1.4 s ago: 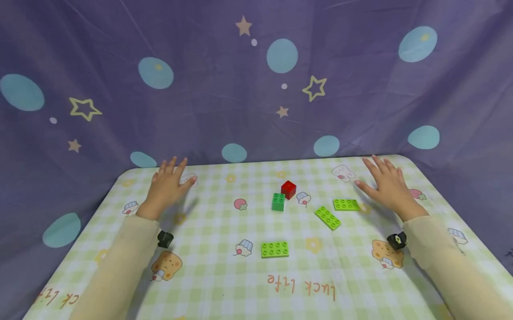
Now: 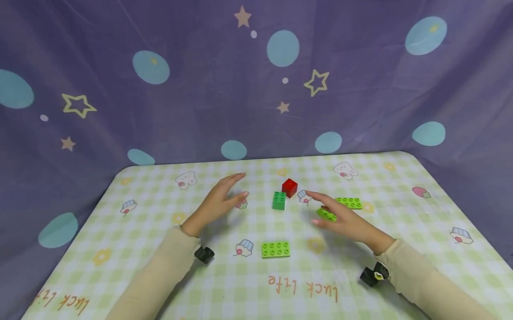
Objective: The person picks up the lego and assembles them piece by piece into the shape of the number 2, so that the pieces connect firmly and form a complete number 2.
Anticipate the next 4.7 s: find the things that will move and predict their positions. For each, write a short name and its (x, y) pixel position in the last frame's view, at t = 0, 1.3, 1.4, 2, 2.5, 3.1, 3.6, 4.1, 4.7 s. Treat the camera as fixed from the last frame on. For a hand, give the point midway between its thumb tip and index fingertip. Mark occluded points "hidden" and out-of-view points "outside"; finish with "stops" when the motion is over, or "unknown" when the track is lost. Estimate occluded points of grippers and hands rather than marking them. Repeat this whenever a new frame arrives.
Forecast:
dark green square brick: (279, 200) (279, 200) (279, 200) (279, 200) (279, 199) (279, 201) (276, 204) (270, 219) (268, 240)
left hand: (241, 184) (261, 191) (262, 191) (267, 194) (272, 196) (272, 199) (270, 200) (262, 216) (261, 239)
right hand: (303, 207) (277, 246) stops

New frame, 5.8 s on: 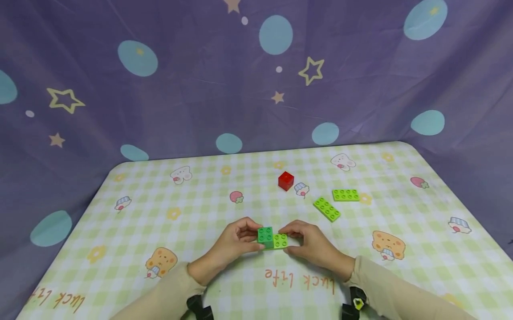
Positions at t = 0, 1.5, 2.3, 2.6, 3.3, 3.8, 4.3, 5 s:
right hand: (275, 241) (275, 241) (275, 241) (275, 240) (275, 240) (275, 241) (280, 233) (306, 214)

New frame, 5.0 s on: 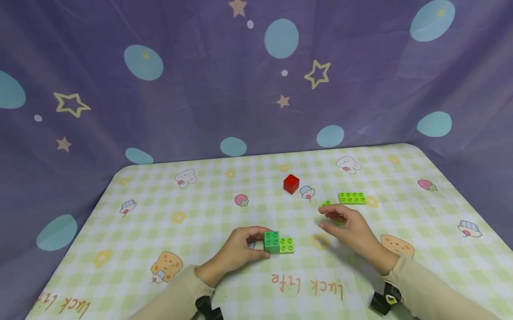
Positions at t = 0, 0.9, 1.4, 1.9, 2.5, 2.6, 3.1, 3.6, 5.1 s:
lime green flat brick: (326, 206) (333, 212) (332, 212) (328, 214) (313, 215) (309, 216) (291, 227) (281, 233) (278, 236)
right hand: (312, 218) (325, 212) (327, 211) (324, 213) (308, 215) (305, 217) (287, 227) (276, 234) (274, 236)

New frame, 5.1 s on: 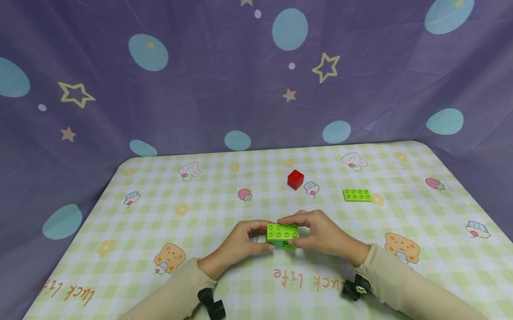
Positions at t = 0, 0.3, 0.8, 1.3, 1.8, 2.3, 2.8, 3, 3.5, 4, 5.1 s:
right hand: (277, 232) (277, 232) (277, 232) (283, 231) (283, 231) (283, 232) (283, 232) (284, 232) (284, 233) (294, 208) (289, 177)

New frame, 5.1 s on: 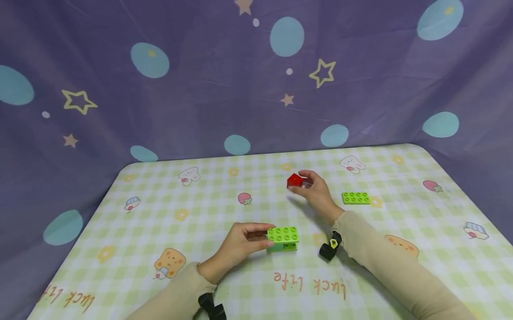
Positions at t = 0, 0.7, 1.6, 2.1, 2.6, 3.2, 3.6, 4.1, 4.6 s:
red square brick: (294, 181) (295, 182) (293, 205) (294, 220) (291, 225) stops
right hand: (288, 181) (289, 183) (285, 205) (285, 221) (282, 226) (283, 226) stops

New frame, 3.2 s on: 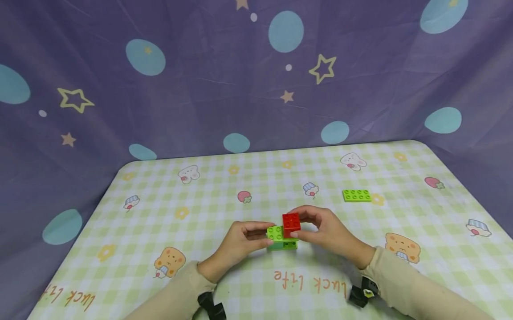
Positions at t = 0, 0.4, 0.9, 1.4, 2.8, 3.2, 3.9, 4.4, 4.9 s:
right hand: (283, 225) (283, 226) (283, 227) (283, 229) (281, 229) (281, 229) (282, 229) (289, 230) (321, 207)

